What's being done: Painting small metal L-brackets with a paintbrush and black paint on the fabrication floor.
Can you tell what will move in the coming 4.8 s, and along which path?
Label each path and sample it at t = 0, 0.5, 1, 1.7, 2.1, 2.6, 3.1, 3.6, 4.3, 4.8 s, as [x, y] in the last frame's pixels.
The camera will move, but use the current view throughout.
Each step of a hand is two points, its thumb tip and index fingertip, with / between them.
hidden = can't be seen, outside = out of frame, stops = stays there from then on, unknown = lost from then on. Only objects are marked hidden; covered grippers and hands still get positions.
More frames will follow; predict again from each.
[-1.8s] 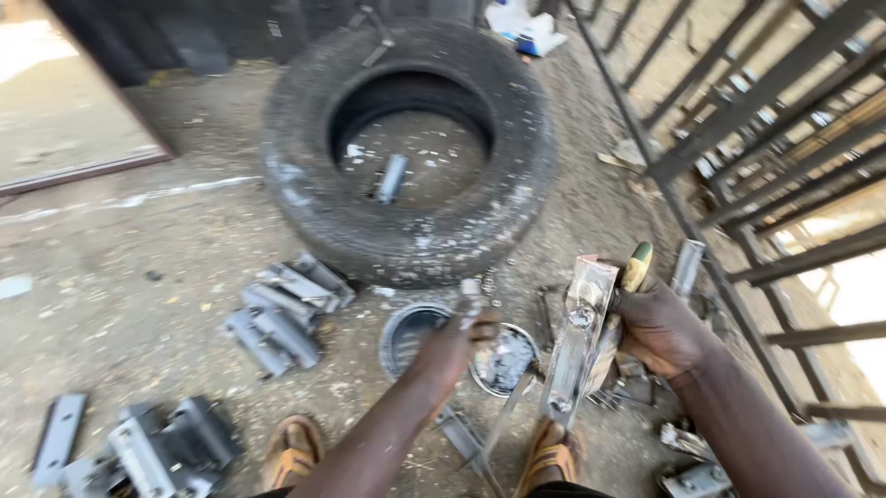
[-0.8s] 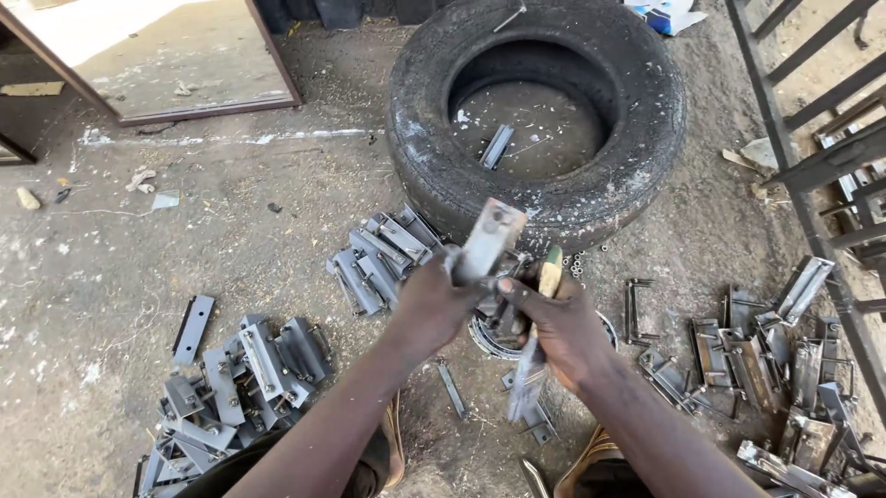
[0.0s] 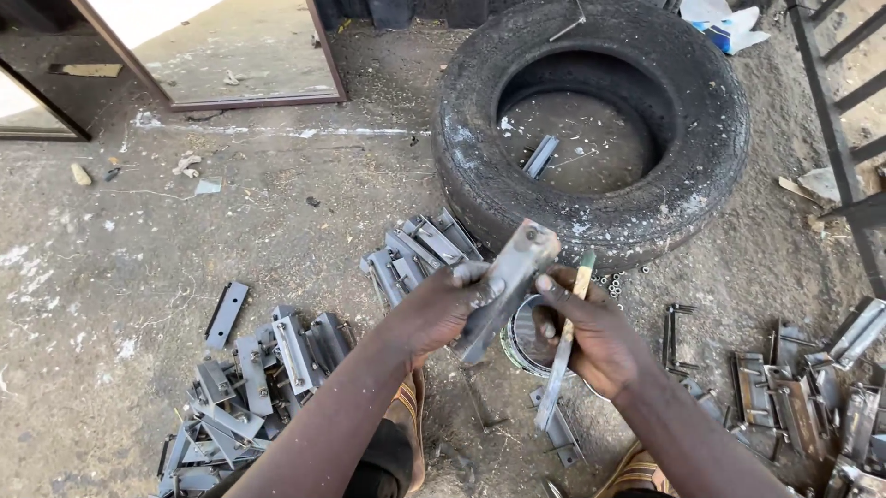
metal L-bracket with holes: [507, 290] [565, 263] [513, 253] [483, 243] [483, 235] [460, 234] [465, 226] [476, 224] [534, 207] [573, 233]
paintbrush with green-tipped wooden handle: [565, 343] [615, 322] [611, 302] [563, 352] [577, 329] [541, 319] [567, 322] [556, 329] [724, 253] [680, 233]
left hand: [500, 284]/[500, 299] [529, 288]/[516, 310] [470, 254]/[482, 272] [461, 245]/[475, 260] [466, 248]/[471, 262] [456, 239]/[445, 240] [455, 234]/[445, 236] [465, 229]/[458, 224] [481, 208]/[495, 211] [541, 223]/[549, 231]
right hand: [543, 287]/[537, 281] [615, 256]/[618, 262] [656, 231]/[610, 274] [559, 318]/[556, 349] [578, 340]/[576, 326] [530, 344]/[533, 335] [563, 328]/[570, 324] [558, 342]/[558, 330] [733, 265]/[726, 250] [683, 238]/[679, 225]

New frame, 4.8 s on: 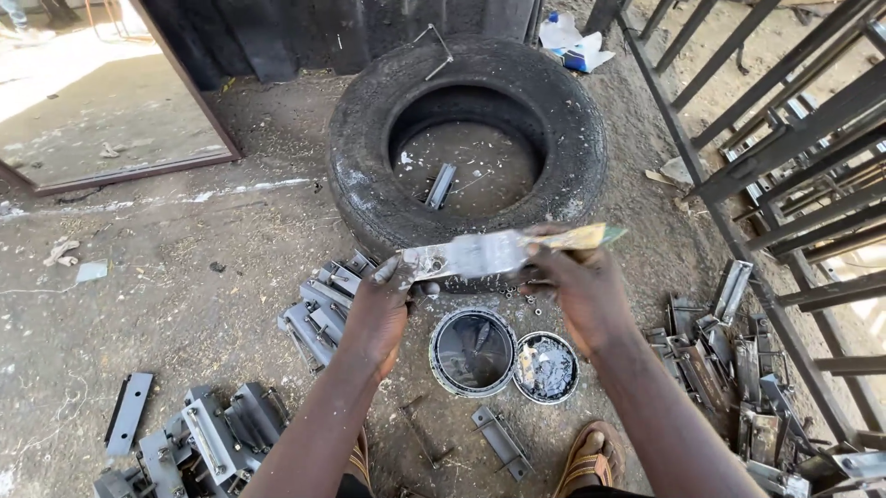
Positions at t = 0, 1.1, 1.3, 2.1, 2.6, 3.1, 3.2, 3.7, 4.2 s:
metal L-bracket with holes: [450, 260] [460, 252] [465, 253] [455, 260] [454, 260] [456, 261] [462, 254] [493, 266] [517, 285]
paintbrush with green-tipped wooden handle: [534, 245] [600, 231] [590, 233] [555, 238] [524, 251] [539, 249] [558, 234] [598, 216] [569, 230]
left hand: [416, 257]/[430, 262] [409, 258]/[424, 260] [415, 262]/[429, 260] [430, 260]/[443, 255] [433, 247]/[450, 245] [429, 259]/[448, 259] [422, 256]/[439, 257] [445, 293]/[439, 268] [472, 288]/[484, 277]
right hand: [536, 250]/[534, 237] [588, 242]/[591, 220] [580, 238]/[582, 218] [542, 245]/[543, 224] [517, 259]/[516, 243] [531, 255]/[531, 231] [552, 245]/[551, 223] [598, 222]/[594, 213] [570, 234]/[563, 220]

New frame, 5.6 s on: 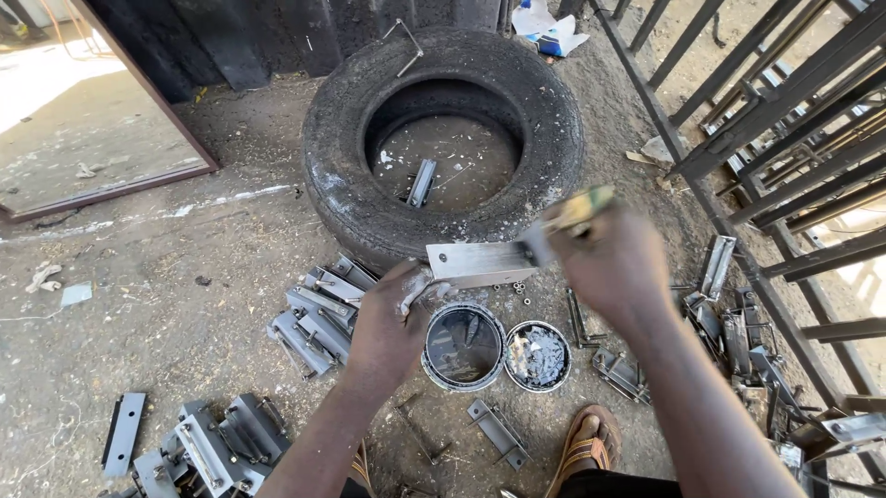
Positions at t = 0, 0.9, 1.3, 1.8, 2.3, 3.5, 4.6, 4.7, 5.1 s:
metal L-bracket with holes: [480, 263] [474, 259] [464, 249] [467, 259] [488, 273] [482, 273] [478, 257] [472, 258] [457, 277]
paintbrush with green-tipped wooden handle: [561, 225] [588, 219] [605, 203] [584, 222] [568, 232] [550, 239] [606, 233] [613, 226] [536, 248]
left hand: [438, 283]/[450, 266] [407, 282]/[419, 269] [409, 285]/[419, 268] [412, 285]/[428, 276] [442, 299]/[452, 293] [444, 307]/[455, 288] [422, 282]/[430, 268] [424, 279]/[432, 267] [422, 298]/[429, 295]
right hand: [546, 234]/[552, 234] [584, 224]/[578, 211] [600, 207]/[599, 195] [578, 231]/[571, 228] [563, 240]/[558, 224] [539, 251]/[530, 241] [595, 242]/[599, 239] [601, 231]/[601, 214] [525, 264]/[520, 240]

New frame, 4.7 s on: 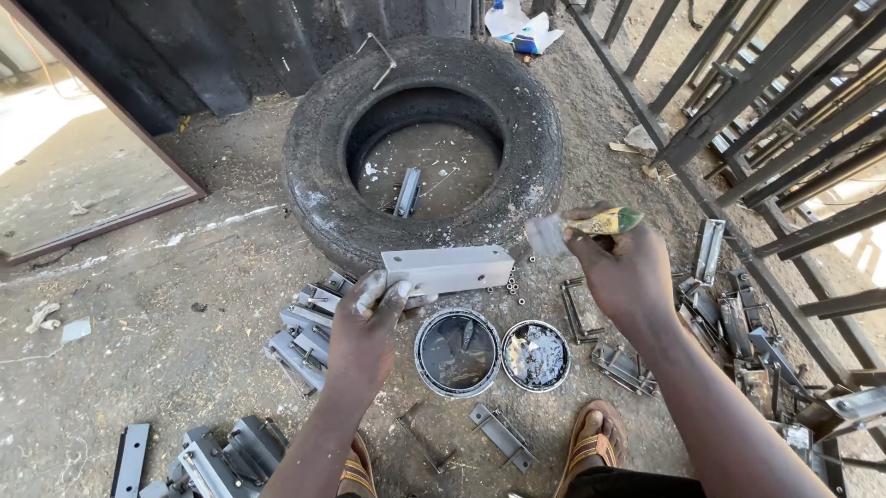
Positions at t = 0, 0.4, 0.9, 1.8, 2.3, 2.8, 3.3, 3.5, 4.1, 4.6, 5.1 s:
metal L-bracket with holes: [447, 268] [437, 288] [446, 276] [465, 280] [478, 325] [468, 328] [485, 346] [445, 351] [437, 345] [433, 304] [387, 222]
paintbrush with green-tipped wooden handle: [581, 227] [503, 255] [510, 271] [564, 233] [511, 299] [521, 313] [519, 310] [507, 315] [498, 317] [490, 292] [486, 336]
left hand: [400, 293]/[408, 281] [403, 312]/[411, 308] [405, 297]/[409, 290] [430, 302]/[432, 295] [451, 339]/[459, 332] [455, 353]/[459, 341] [430, 324]/[425, 334] [438, 342]/[438, 375] [440, 344]/[437, 368] [421, 329]/[423, 349] [364, 275]/[372, 288]
right hand: [570, 233]/[569, 215] [493, 272]/[487, 248] [506, 275]/[493, 264] [554, 253]/[547, 243] [487, 316]/[466, 306] [490, 322]/[488, 330] [491, 326]/[481, 333] [474, 333]/[464, 342] [459, 349]/[459, 353] [490, 306]/[473, 302] [496, 337]/[497, 333]

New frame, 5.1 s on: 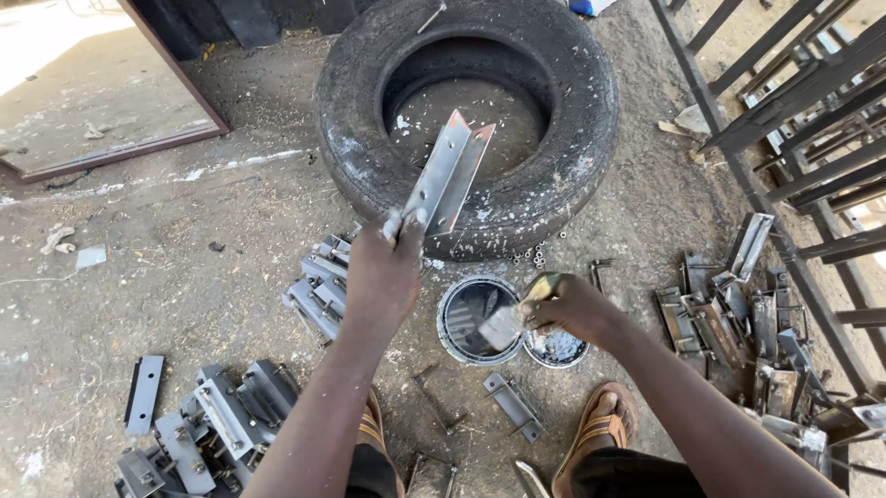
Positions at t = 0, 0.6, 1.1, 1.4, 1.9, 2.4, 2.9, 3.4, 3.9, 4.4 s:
metal L-bracket with holes: [448, 174] [423, 162] [438, 167] [474, 178] [501, 201] [535, 213] [475, 263] [463, 240] [500, 220] [523, 243]
paintbrush with green-tipped wooden handle: [522, 308] [474, 302] [500, 305] [509, 313] [674, 226] [601, 229] [586, 234] [603, 224] [580, 225] [599, 209]
left hand: [420, 229]/[421, 244] [392, 202]/[401, 221] [398, 211]/[401, 208] [432, 219]/[428, 210] [451, 240]/[447, 229] [472, 246]/[476, 232] [443, 268]/[437, 287] [455, 259]/[437, 284] [470, 260]/[461, 274] [480, 279]/[473, 276]
right hand: [533, 310]/[534, 306] [466, 309]/[479, 314] [499, 305]/[508, 309] [518, 298]/[520, 305] [678, 223]/[678, 231] [600, 222]/[596, 222] [582, 229]/[587, 229] [595, 218]/[594, 219] [570, 221]/[563, 232] [609, 198]/[603, 220]

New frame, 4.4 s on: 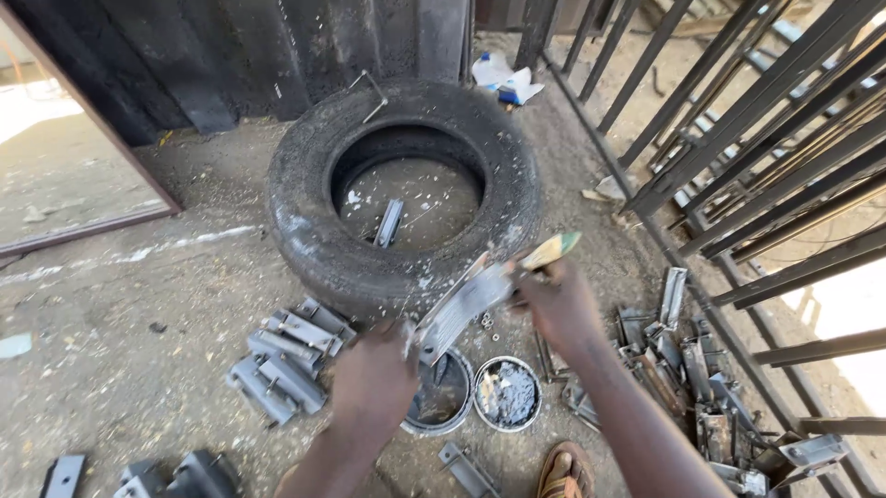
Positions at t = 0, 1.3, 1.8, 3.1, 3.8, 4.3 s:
metal L-bracket with holes: [451, 310] [455, 307] [442, 292] [422, 274] [462, 305] [447, 297]
paintbrush with green-tipped wooden handle: [509, 277] [567, 253] [544, 262] [481, 310] [571, 257] [524, 281]
left hand: [412, 347]/[407, 344] [416, 350]/[408, 325] [407, 346]/[404, 348] [396, 334]/[393, 328] [410, 341]/[415, 331] [400, 332]/[404, 331]
right hand: [515, 267]/[514, 286] [560, 251]/[555, 256] [538, 264]/[531, 267] [470, 307]/[470, 300] [567, 261]/[562, 258] [518, 287]/[518, 283]

